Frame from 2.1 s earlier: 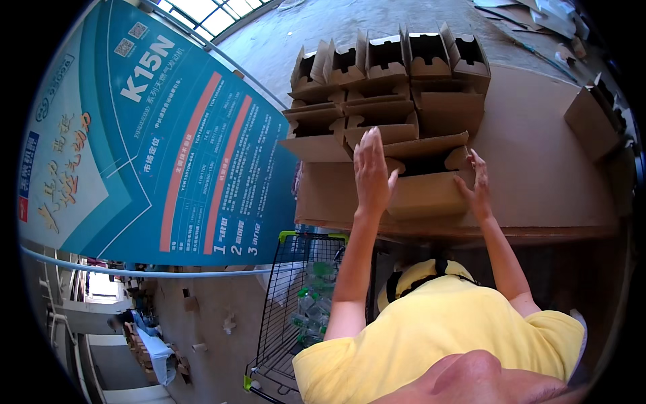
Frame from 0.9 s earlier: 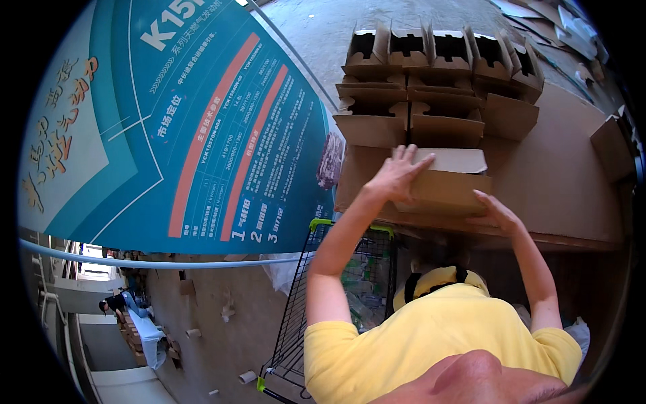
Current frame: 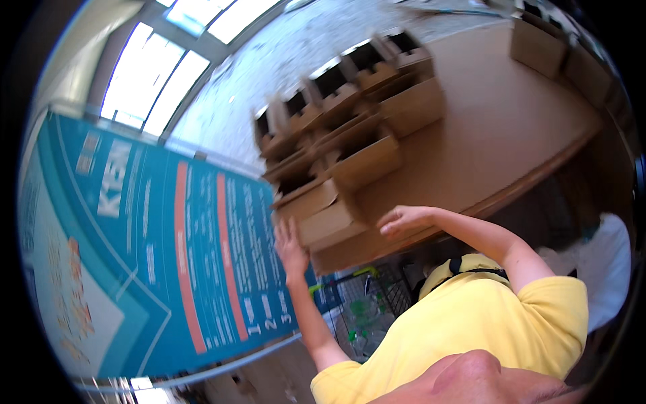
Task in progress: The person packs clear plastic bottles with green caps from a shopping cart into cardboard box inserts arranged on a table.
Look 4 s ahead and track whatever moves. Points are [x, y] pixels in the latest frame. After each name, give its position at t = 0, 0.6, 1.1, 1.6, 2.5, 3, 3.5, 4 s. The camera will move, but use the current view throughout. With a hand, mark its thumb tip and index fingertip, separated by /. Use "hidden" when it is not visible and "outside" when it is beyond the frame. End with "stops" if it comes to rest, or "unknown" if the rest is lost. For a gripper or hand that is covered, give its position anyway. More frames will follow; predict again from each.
brown cardboard box: [537, 44] [537, 44] [537, 45] [481, 129] [443, 173] [448, 161] [438, 173] [445, 176]
clear bottle with green cap: hidden hidden hidden hidden hidden hidden [392, 313] [326, 260]
left hand: [305, 249]/[293, 218] [481, 182]/[479, 160] [468, 207]/[462, 197] [444, 231]/[444, 221] [415, 309]/[406, 312] [413, 296]/[403, 297] [401, 307]/[389, 308] [348, 286]/[308, 238]
right hand: [384, 232]/[378, 227] [545, 50]/[543, 33] [542, 62]/[540, 57] [516, 148]/[517, 146] [492, 165]/[485, 161] [499, 162]/[495, 155] [488, 179]/[483, 176] [481, 191]/[483, 181]

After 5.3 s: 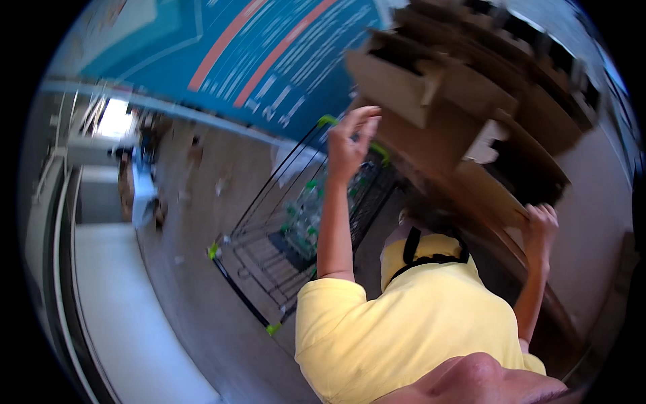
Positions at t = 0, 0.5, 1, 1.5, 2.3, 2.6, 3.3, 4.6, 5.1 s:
brown cardboard box: [510, 172] [513, 179] [516, 175] [514, 173] [525, 181] [523, 184] [527, 177] [517, 180] [568, 188]
clear bottle with green cap: hidden [300, 215] [308, 225] [298, 213] [512, 182] [489, 194] hidden hidden hidden
left hand: [376, 121]/[376, 109] [306, 220]/[299, 224] [315, 217]/[311, 224] [314, 215]/[312, 208] [491, 188]/[510, 169] [473, 193]/[478, 182] [490, 177]/[497, 133] [468, 168]/[516, 151] [544, 209]/[571, 170]
right hand: [523, 213]/[527, 216] [543, 215]/[548, 212] [543, 226]/[549, 222] [521, 216]/[532, 221] [524, 225]/[528, 225] [518, 226]/[522, 228] [535, 228]/[560, 215] [501, 217]/[532, 209] [563, 217]/[580, 214]

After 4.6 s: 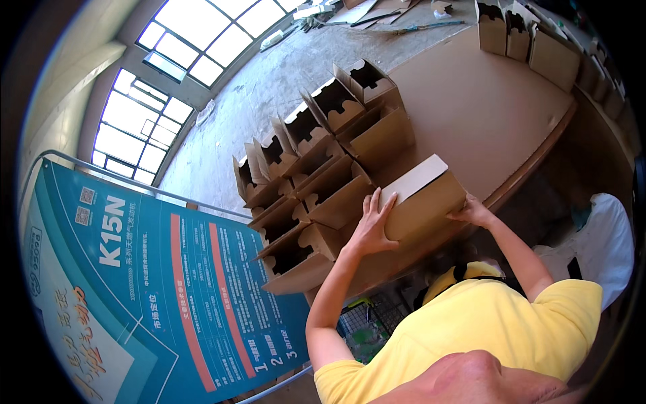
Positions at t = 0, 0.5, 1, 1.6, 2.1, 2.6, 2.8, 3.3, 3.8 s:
brown cardboard box: [420, 199] [440, 137] [433, 100] [393, 77] [395, 77] [395, 75] [401, 70] stops
brown cardboard box: [492, 28] [492, 28] [492, 28] [492, 28] [488, 29] [483, 49] [470, 94] [424, 201] [412, 211]
left hand: [396, 243]/[395, 194] [451, 172]/[424, 134] [451, 134]/[441, 102] [409, 88]/[396, 70] [407, 90]/[394, 73] [409, 87]/[396, 70] [423, 91]/[412, 69] [414, 238]/[413, 235] [358, 305]/[356, 301]
right hand: [448, 219]/[450, 183] [465, 141]/[464, 119] [453, 149]/[456, 125] [425, 95]/[418, 80] [491, 45]/[488, 31] [497, 80]/[499, 78] [499, 121]/[500, 121] [473, 188]/[452, 188] [450, 203]/[443, 202]

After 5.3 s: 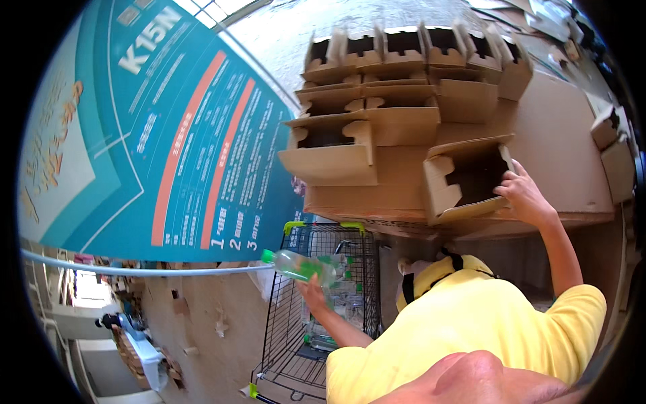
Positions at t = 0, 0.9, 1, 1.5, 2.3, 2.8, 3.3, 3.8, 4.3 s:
brown cardboard box: [470, 180] [474, 166] [477, 165] [479, 162] [462, 164] [474, 160] [470, 159] [473, 155] [483, 155]
clear bottle with green cap: [301, 267] [441, 184] hidden hidden hidden hidden hidden [465, 161] hidden
clear bottle with green cap: hidden hidden hidden hidden hidden hidden [346, 290] [292, 258] [484, 139]
left hand: [314, 275]/[300, 264] [432, 192]/[433, 180] [432, 180]/[436, 171] [447, 188]/[446, 184] [314, 276]/[315, 276] [342, 299]/[330, 298] [356, 291]/[341, 296] [284, 263]/[278, 254] [485, 162]/[480, 128]
right hand: [502, 213]/[502, 197] [486, 203]/[490, 199] [487, 203]/[490, 201] [493, 198]/[493, 195] [506, 175]/[501, 169] [525, 182]/[523, 173] [513, 190]/[514, 186] [506, 193]/[504, 193] [498, 194]/[499, 193]

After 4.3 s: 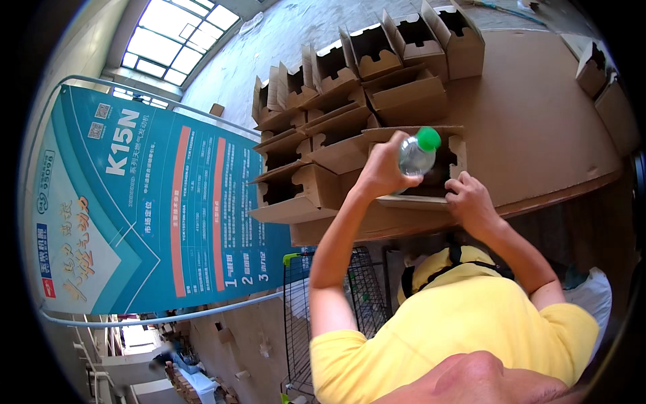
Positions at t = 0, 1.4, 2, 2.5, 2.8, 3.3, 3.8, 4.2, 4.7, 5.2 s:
brown cardboard box: [422, 170] [420, 169] [409, 173] [419, 175] [420, 176] [447, 159] [524, 101] [526, 102] [501, 54] [488, 39]
left hand: [422, 179]/[410, 143] [412, 183]/[413, 164] [385, 162]/[365, 125] [391, 204]/[401, 159] [390, 197]/[402, 150] [423, 192]/[420, 146] [533, 140]/[525, 98] [515, 145]/[529, 112] [517, 77]/[512, 50] [501, 58]/[492, 35]
right hand: [451, 205]/[453, 202] [454, 209]/[453, 204] [451, 184]/[472, 157] [457, 179]/[474, 162] [453, 200]/[471, 181] [478, 180]/[496, 164] [542, 104]/[544, 97] [510, 153]/[531, 136] [513, 92]/[511, 78] [513, 71]/[509, 56]

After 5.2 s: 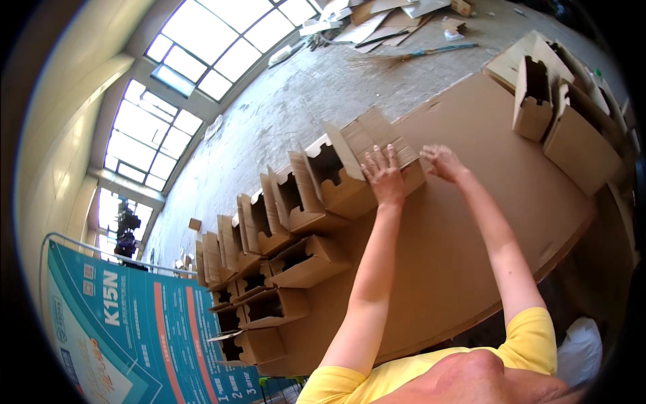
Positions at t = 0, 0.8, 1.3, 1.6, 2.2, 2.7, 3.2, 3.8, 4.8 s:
narrow brown cardboard box: [532, 99] [523, 130] [406, 307] [329, 365] [339, 349] [355, 355] [363, 327] [355, 329] [325, 352]
clear bottle with green cap: hidden hidden hidden hidden hidden hidden hidden outside [240, 396]
left hand: [406, 167]/[389, 145] [408, 164]/[393, 141] [338, 298]/[338, 281] [269, 390]/[268, 383] outside/[340, 403] [332, 400]/[332, 401] outside outside outside/[237, 383]
right hand: [430, 167]/[423, 150] [520, 144]/[526, 144] [447, 330]/[450, 324] [367, 365]/[368, 361] [370, 345]/[358, 341] [384, 361]/[372, 353] [397, 338]/[389, 335] [387, 343]/[385, 340] [364, 357]/[359, 354]

